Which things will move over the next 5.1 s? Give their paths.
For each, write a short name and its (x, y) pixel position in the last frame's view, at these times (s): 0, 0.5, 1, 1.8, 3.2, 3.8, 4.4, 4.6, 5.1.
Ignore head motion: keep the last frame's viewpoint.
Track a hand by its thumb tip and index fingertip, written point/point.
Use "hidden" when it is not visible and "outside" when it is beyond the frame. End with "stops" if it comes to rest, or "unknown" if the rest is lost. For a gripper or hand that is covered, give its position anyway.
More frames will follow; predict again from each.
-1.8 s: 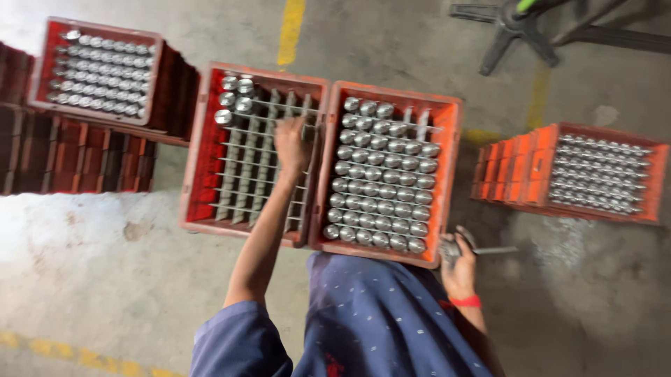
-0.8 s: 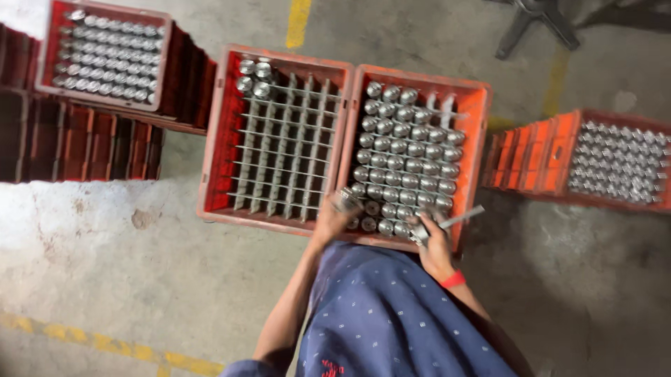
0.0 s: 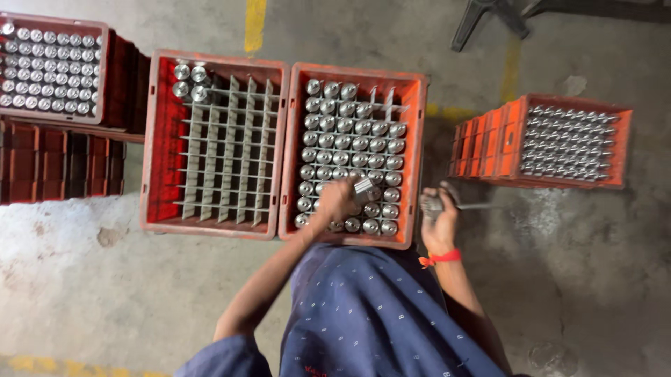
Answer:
metal gauge tool with long rod handle: (445, 206) (456, 233) (440, 239) (392, 205) (443, 230) (436, 244) (389, 201) (385, 214) (455, 203)
shiny metal cylinder: (364, 188) (367, 94) stops
shiny metal cylinder: (199, 94) (199, 94) (207, 93) (352, 225) (383, 112) stops
shiny metal cylinder: (180, 90) (180, 90) (180, 90) (180, 90) (180, 90) (182, 90) (351, 223) (359, 229) (363, 153)
left hand: (370, 198)/(359, 176) (338, 116)/(334, 100) (226, 95)/(206, 82) (363, 237)/(358, 222) (257, 107)/(231, 84) (206, 99)/(183, 81) (359, 229)/(354, 212) (369, 239)/(366, 224) (373, 167)/(361, 144)
right hand: (442, 190)/(442, 184) (453, 215)/(455, 209) (438, 221)/(438, 216) (377, 194)/(377, 187) (436, 215)/(435, 207) (429, 226)/(430, 218) (375, 191)/(374, 183) (370, 200)/(368, 195) (451, 185)/(453, 178)

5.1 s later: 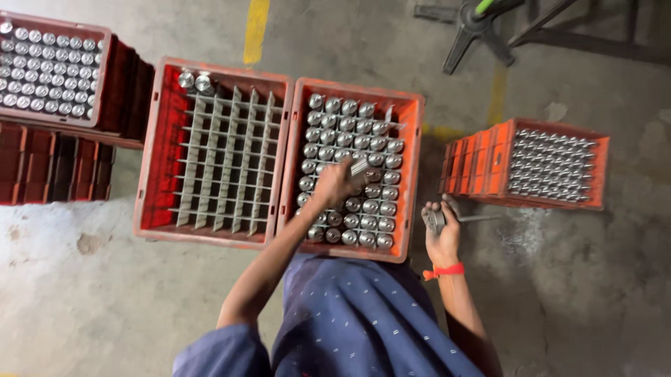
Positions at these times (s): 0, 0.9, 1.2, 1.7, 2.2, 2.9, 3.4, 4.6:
metal gauge tool with long rod handle: (447, 219) (427, 253) (425, 257) (384, 223) (380, 232) (444, 229) (433, 248) (370, 226)
shiny metal cylinder: (360, 168) (384, 113) stops
shiny metal cylinder: (204, 83) (204, 83) (209, 85) (319, 216) (360, 247) (396, 131) stops
shiny metal cylinder: (187, 80) (187, 80) (187, 80) (187, 80) (187, 80) (187, 80) (187, 80) (345, 255)
left hand: (368, 182)/(356, 159) (227, 102)/(205, 71) (229, 82)/(209, 70) (340, 220)/(335, 211) (373, 260)/(362, 241) (398, 138)/(405, 118) (224, 105)/(189, 80) (353, 265)/(347, 253)
right hand: (443, 202)/(445, 195) (423, 237)/(421, 231) (420, 239)/(420, 232) (373, 212)/(371, 204) (362, 222)/(358, 215) (449, 209)/(440, 200) (437, 230)/(428, 221) (361, 212)/(349, 207)

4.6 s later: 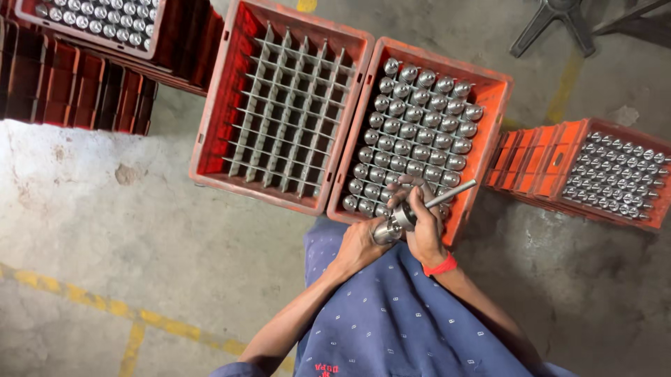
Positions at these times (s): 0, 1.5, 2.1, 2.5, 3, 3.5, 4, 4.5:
metal gauge tool with long rod handle: (421, 207) (456, 260) (377, 228) (440, 249) (507, 203) hidden hidden hidden
orange crate filled with metal cylinders: (418, 141) (418, 141) (417, 144) (427, 173) (428, 214) (412, 230) (495, 255) (586, 232)
shiny metal cylinder: (445, 84) (445, 84) (445, 84) (418, 108) (380, 209) (378, 226) (453, 252) (539, 211)
shiny metal cylinder: (456, 107) (456, 107) (456, 107) (439, 116) (394, 190) (385, 208) (458, 237) (550, 204)
shiny metal cylinder: (462, 90) (462, 90) (462, 90) (437, 101) (381, 191) (377, 209) (449, 237) (542, 199)
shiny metal cylinder: (474, 112) (474, 112) (474, 112) (455, 108) (394, 171) (384, 188) (457, 220) (557, 189)
shiny metal cylinder: (386, 231) (479, 92) (479, 92) (447, 88) (372, 169) (368, 189) (444, 222) (545, 185)
left hand: (391, 242)/(386, 230) (385, 212)/(375, 194) (352, 214)/(358, 199) (407, 246)/(414, 234) (349, 183)/(325, 178) (330, 217)/(329, 218) (424, 256)/(409, 248) (536, 203)/(514, 200)
right hand: (415, 191)/(402, 184) (467, 247)/(444, 239) (376, 202)/(369, 206) (425, 224)/(418, 226) (485, 216)/(502, 220) (472, 235)/(470, 225) (541, 254)/(538, 250) (626, 248)/(634, 253)

